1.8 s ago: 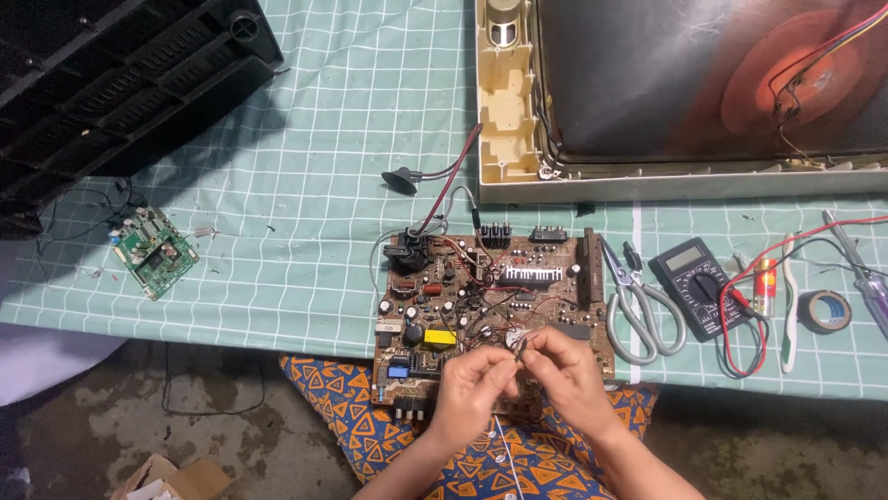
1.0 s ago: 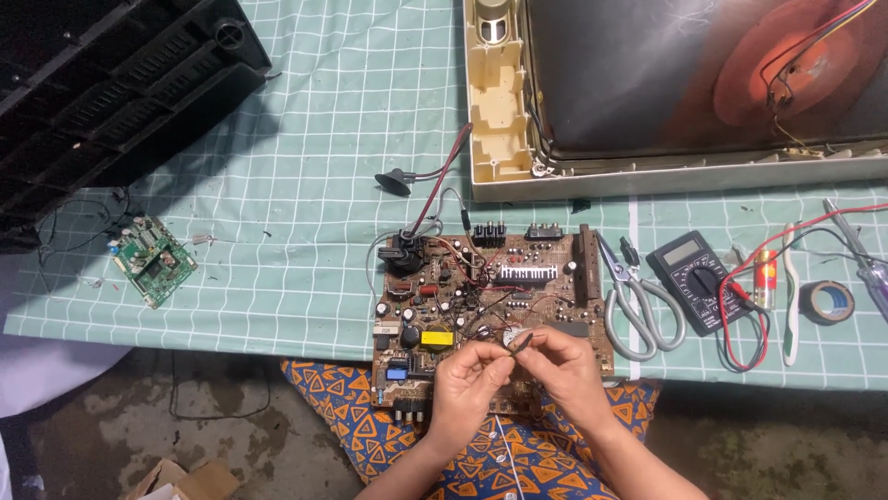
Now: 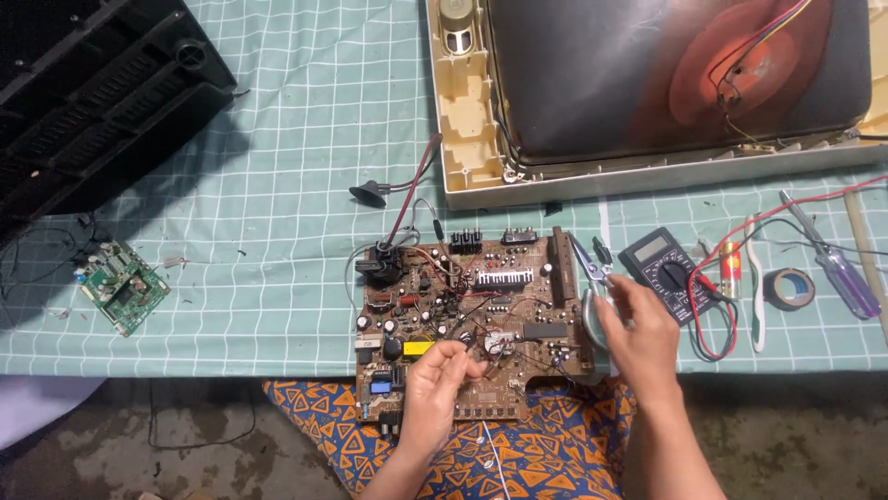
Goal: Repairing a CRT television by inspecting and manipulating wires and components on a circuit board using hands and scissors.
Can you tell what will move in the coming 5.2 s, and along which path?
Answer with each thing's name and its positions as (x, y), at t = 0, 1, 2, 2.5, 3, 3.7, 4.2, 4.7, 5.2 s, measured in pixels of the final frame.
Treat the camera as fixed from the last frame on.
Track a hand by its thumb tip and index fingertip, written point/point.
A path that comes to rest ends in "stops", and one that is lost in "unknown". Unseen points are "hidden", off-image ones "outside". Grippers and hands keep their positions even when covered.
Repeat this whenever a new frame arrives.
grey-handled scissors: (601, 289) (581, 375) (503, 391) stops
left hand: (467, 361)/(474, 360) (460, 359)/(463, 352) (471, 362)/(476, 367) (472, 365)/(477, 366) (477, 368)/(481, 368) (479, 372)/(483, 371) stops
right hand: (600, 305)/(609, 283) (591, 379)/(573, 341) (493, 448)/(510, 348) (494, 454)/(502, 353) (497, 449)/(502, 356) (495, 436)/(505, 361) (499, 435)/(507, 363) (498, 433)/(506, 364) (496, 457)/(505, 355)

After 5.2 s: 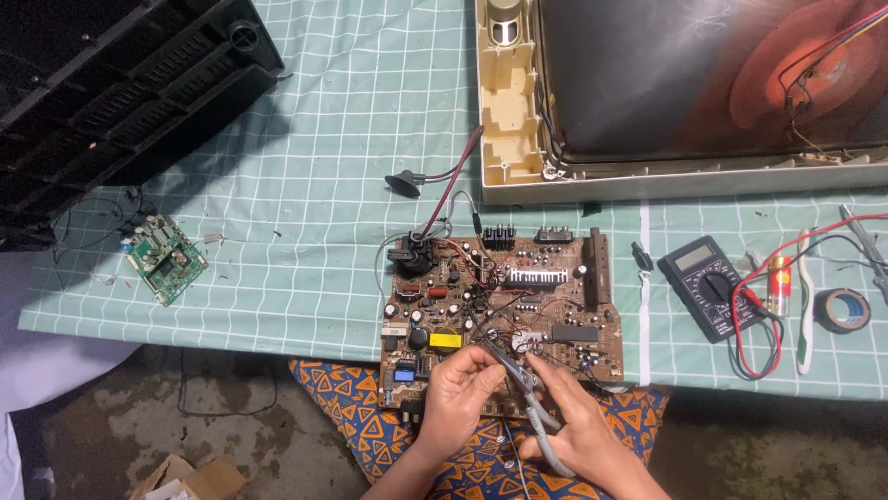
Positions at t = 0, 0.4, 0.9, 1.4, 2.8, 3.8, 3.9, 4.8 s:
grey-handled scissors: (529, 394) (529, 394) (537, 391) (577, 408) (592, 391) (590, 370) (594, 369) (587, 369)
thin dark wire: (501, 360) (506, 365) (503, 359) (532, 379) (537, 386) (545, 398) (539, 388) (509, 366)
left hand: (506, 371)/(510, 374) (510, 374)/(517, 375) (501, 367)/(505, 372) (527, 386)/(532, 391) (520, 387)/(523, 395) (536, 407)/(540, 404) (528, 395)/(533, 393) (505, 373)/(510, 383)
right hand: (518, 456)/(532, 354) (515, 434)/(531, 357) (523, 443)/(539, 347) (545, 410)/(563, 356) (551, 388)/(565, 354) (552, 384)/(560, 346) (554, 381)/(565, 346) (553, 386)/(557, 339)

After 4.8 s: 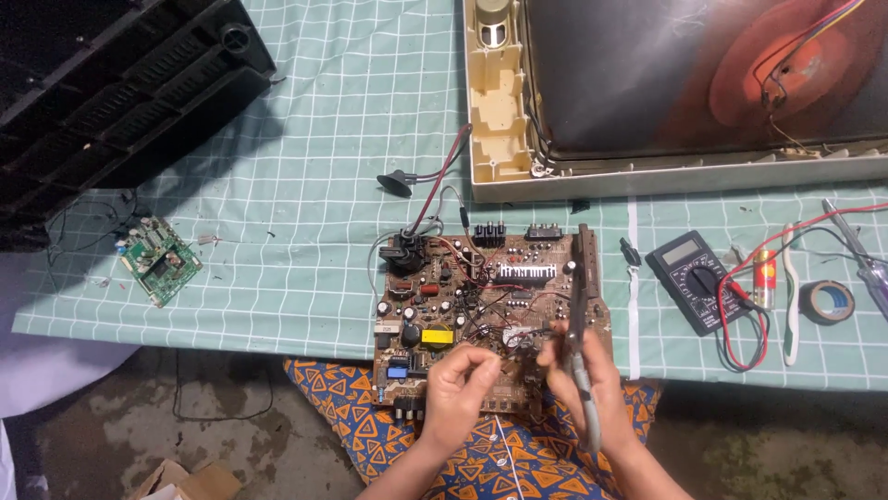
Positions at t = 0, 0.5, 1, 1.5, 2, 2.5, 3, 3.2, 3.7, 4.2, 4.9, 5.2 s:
grey-handled scissors: (577, 358) (582, 378) (606, 372) (599, 374) (596, 378) (593, 380) stops
right hand: (544, 376)/(548, 330) (550, 427)/(575, 341) (603, 383)/(600, 340) (603, 386)/(596, 346) (597, 392)/(591, 352) (595, 399)/(587, 354) (578, 420)/(584, 350) (577, 417)/(581, 353) (578, 416)/(579, 357) (579, 427)/(580, 360) (577, 413)/(583, 358) (577, 420)/(581, 355)

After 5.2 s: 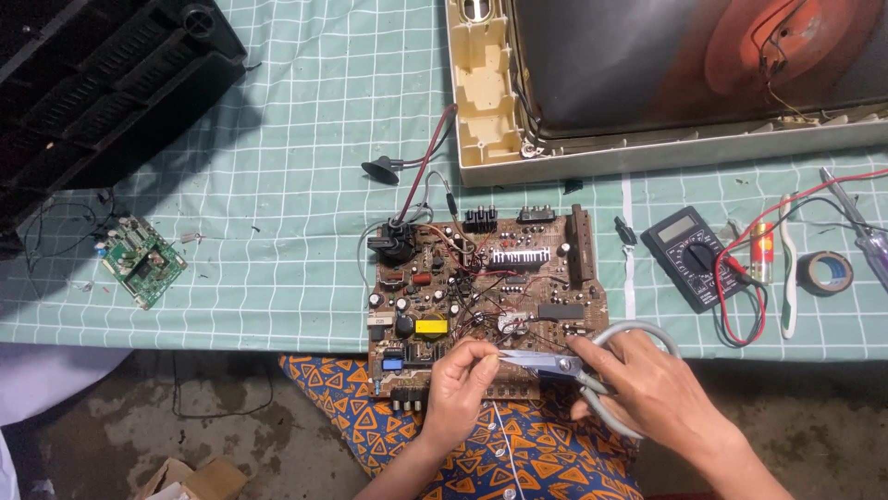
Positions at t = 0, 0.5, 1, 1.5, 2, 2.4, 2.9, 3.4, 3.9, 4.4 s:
right hand: (572, 405)/(574, 340) (569, 422)/(572, 340) (565, 417)/(571, 342) (560, 435)/(565, 338) (561, 421)/(567, 339) (558, 412)/(565, 341) (560, 413)/(564, 343) (560, 419)/(565, 344) (565, 434)/(570, 339) (563, 426)/(569, 342)

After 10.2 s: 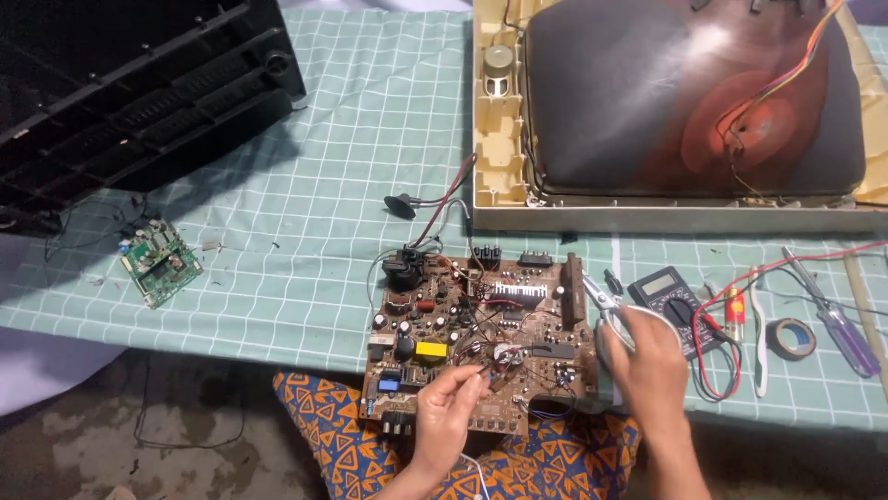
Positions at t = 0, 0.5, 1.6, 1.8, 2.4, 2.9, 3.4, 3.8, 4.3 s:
thin dark wire: (487, 371) (500, 377) (472, 395) (479, 389) (456, 386) (450, 379) (456, 382) (470, 380) (481, 381)
left hand: (478, 383)/(489, 375) (483, 393)/(493, 387) (468, 387)/(473, 395) (476, 391)/(479, 384) (449, 381)/(453, 370) (441, 380)/(447, 379) (449, 380)/(459, 389) (463, 380)/(471, 392) (471, 389)/(475, 400)
right hand: (601, 336)/(613, 314) (519, 377)/(517, 366) (482, 397)/(483, 402) (487, 395)/(489, 399) (459, 401)/(458, 391) (458, 393)/(458, 380) (468, 393)/(463, 390) (484, 388)/(474, 400) (493, 384)/(487, 381)

